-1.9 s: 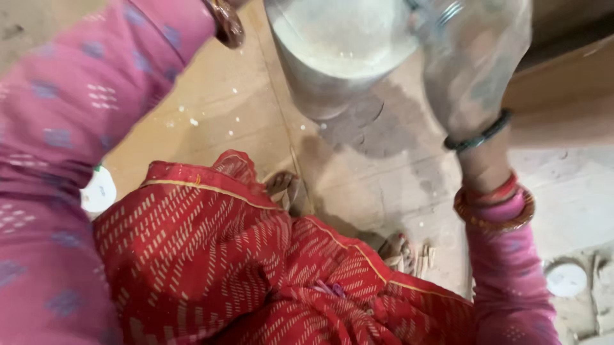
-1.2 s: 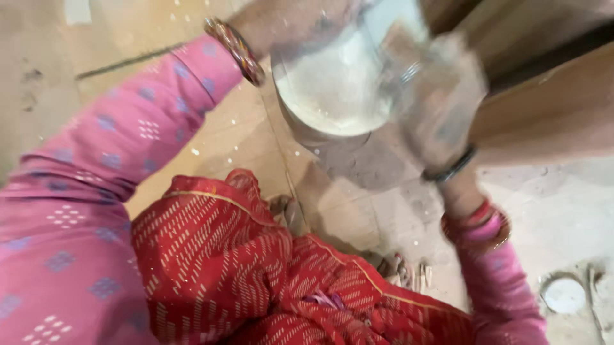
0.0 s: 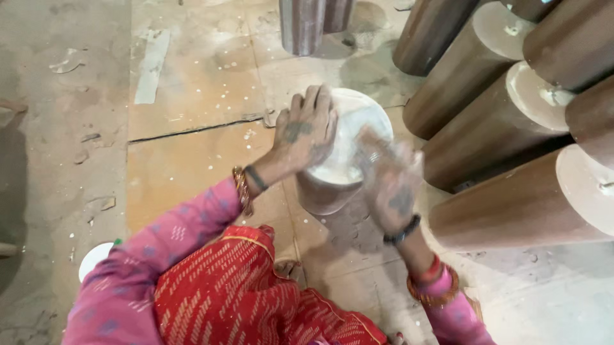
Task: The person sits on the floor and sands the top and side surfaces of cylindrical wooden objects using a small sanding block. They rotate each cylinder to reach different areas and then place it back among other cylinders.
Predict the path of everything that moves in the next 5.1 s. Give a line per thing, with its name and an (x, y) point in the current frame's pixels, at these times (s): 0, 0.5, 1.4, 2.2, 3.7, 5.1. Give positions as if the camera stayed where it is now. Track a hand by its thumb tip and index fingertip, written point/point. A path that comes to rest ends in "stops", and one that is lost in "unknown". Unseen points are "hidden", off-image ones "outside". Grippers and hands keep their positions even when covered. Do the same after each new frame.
sanded wooden cylinder with white end: (336, 158) (336, 158) (332, 163) (326, 158) (326, 169) (329, 169)
small gray sanding block: (363, 132) (353, 151) (348, 149) (378, 114) (324, 176) (366, 122)
left hand: (334, 117)/(323, 87) (352, 102)/(358, 86) (351, 108)/(356, 100) (328, 106)/(318, 64) (336, 121)/(342, 98) (335, 115)/(341, 105)
right hand: (358, 162)/(363, 140) (408, 149)/(372, 145) (392, 170)/(355, 159) (369, 142)/(372, 121) (327, 185)/(336, 154) (355, 147)/(366, 117)

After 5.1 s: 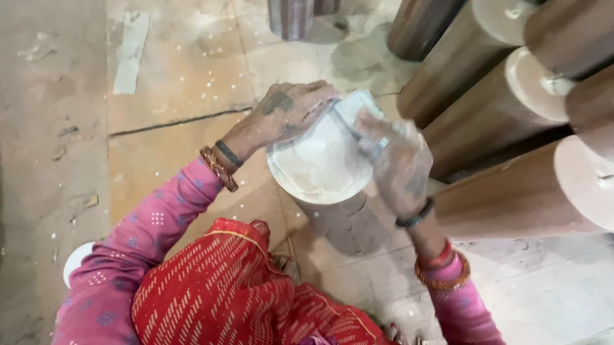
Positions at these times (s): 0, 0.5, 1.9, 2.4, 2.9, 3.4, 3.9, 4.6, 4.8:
sanded wooden cylinder with white end: (321, 163) (304, 157) (281, 146) (282, 144) (294, 135) (298, 129) (302, 123) (309, 128) (303, 127)
small gray sanding block: (359, 115) (353, 127) (289, 86) (301, 101) (317, 119) (331, 134) (343, 147) (342, 97) (341, 79)
left hand: (326, 106)/(332, 95) (285, 94)/(295, 79) (272, 87)/(276, 66) (282, 75)/(292, 63) (289, 62)/(294, 54) (283, 55)/(283, 47) (277, 59)/(272, 45) (292, 68)/(288, 51) (279, 74)/(271, 59)
right hand: (348, 141)/(359, 109) (369, 128)/(365, 128) (301, 117)/(304, 92) (303, 128)/(308, 103) (290, 146)/(298, 126) (310, 144)/(334, 119) (335, 145)/(343, 128) (352, 120)/(353, 100) (342, 109)/(347, 86)

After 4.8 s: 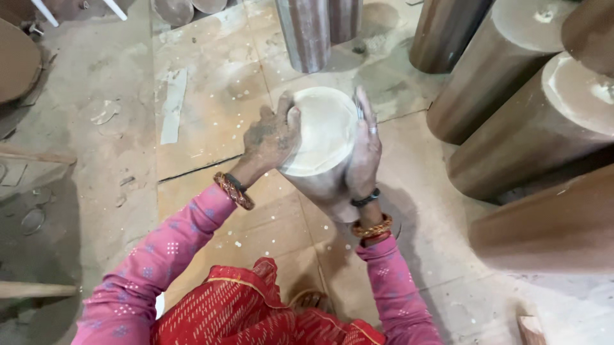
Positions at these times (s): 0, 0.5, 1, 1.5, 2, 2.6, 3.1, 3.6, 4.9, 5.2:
small gray sanding block: (358, 110) (334, 119) (342, 129) (367, 143) (366, 158) (361, 170) (366, 188) (370, 171) hidden hidden
left hand: (295, 114)/(288, 99) (305, 119)/(294, 90) (307, 117)/(290, 91) (316, 111)/(294, 85) (307, 104)/(282, 90) (306, 97)/(284, 86) (309, 96)/(293, 82) (297, 98)/(275, 94) (315, 107)/(298, 77) (312, 109)/(292, 81)
right hand: (361, 140)/(365, 115) (329, 149)/(346, 121) (342, 156)/(349, 127) (365, 153)/(364, 130) (369, 160)/(370, 140) (349, 172)/(364, 151) (353, 188)/(372, 164) (372, 164)/(372, 148) (361, 164)/(363, 147) (328, 164)/(348, 139)

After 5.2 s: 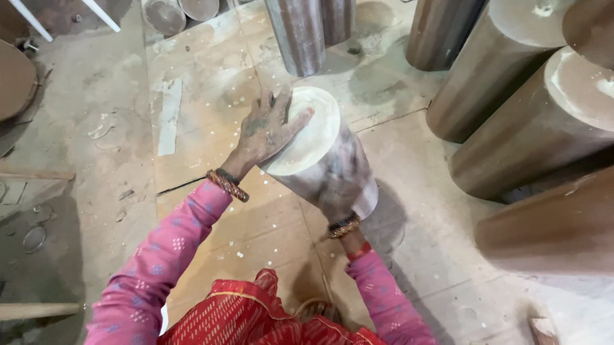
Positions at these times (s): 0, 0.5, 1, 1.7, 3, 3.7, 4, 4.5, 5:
sanded wooden cylinder with white end: (319, 161) (324, 161) (321, 161) (320, 162) (323, 157) (327, 155) (327, 156) (325, 154) (325, 149)
small gray sanding block: hidden (338, 123) (335, 124) (331, 137) hidden (374, 174) (358, 127) (365, 144) (370, 158)
left hand: (308, 115)/(287, 88) (300, 112)/(277, 107) (307, 119)/(288, 88) (303, 113)/(286, 101) (298, 112)/(279, 96) (302, 107)/(281, 88) (303, 111)/(281, 114) (314, 104)/(298, 78) (306, 96)/(294, 78)
right hand: (328, 170)/(347, 144) (329, 159)/(340, 133) (334, 155)/(346, 129) (330, 164)/(347, 136) (351, 165)/(358, 141) (377, 168)/(375, 153) (354, 149)/(365, 122) (357, 160)/(356, 136) (362, 172)/(362, 154)

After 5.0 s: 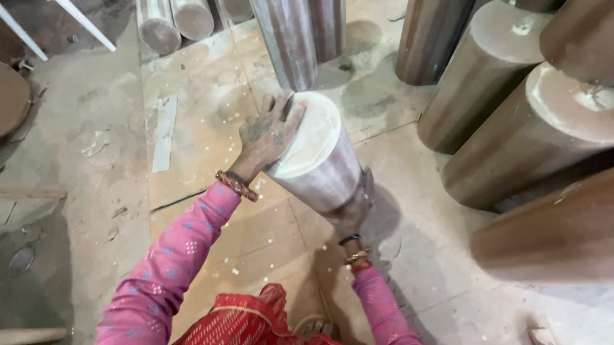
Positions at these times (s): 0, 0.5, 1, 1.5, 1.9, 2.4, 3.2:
sanded wooden cylinder with white end: (319, 163) (319, 163) (275, 196) (266, 239) (273, 245) (273, 258) (278, 263)
small gray sanding block: (364, 171) (369, 182) (360, 211) (351, 194) (356, 195) (355, 205) (366, 209)
left hand: (299, 112)/(287, 94) (287, 112)/(273, 104) (197, 171)/(200, 160) (173, 227)/(193, 215) (183, 243)/(204, 233) (194, 267)/(199, 249) (199, 281)/(210, 271)
right hand: (356, 184)/(356, 167) (367, 176)/(369, 163) (363, 181)/(349, 175) (342, 195)/(341, 189) (347, 202)/(351, 191) (345, 209)/(349, 203) (355, 219)/(358, 203)

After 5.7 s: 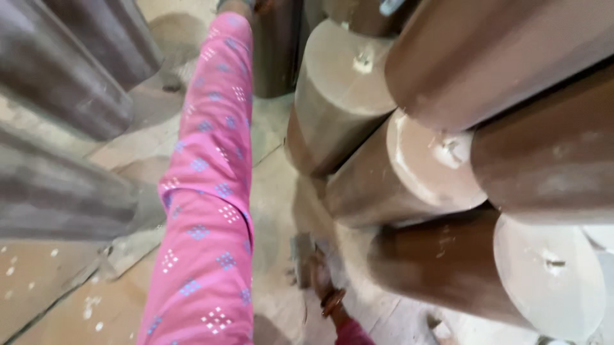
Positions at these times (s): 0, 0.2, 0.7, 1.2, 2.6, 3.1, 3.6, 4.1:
small gray sanding block: (302, 259) (302, 259) (303, 256) (305, 246) (312, 246) (272, 230) (305, 244) (203, 305)
brown wooden cylinder: (273, 48) (280, 42) (246, 41) (219, 130) outside outside outside hidden
left hand: (266, 33)/(261, 4) (266, 29)/(263, 10) (207, 49)/(205, 44) (203, 152)/(200, 151) (145, 302)/(147, 298) outside outside outside/(104, 344)
right hand: (306, 257)/(304, 237) (310, 255)/(307, 237) (303, 252)/(297, 238) (301, 240)/(294, 227) (308, 239)/(304, 230) (253, 233)/(265, 209) (296, 243)/(293, 231) (210, 341)/(200, 310)

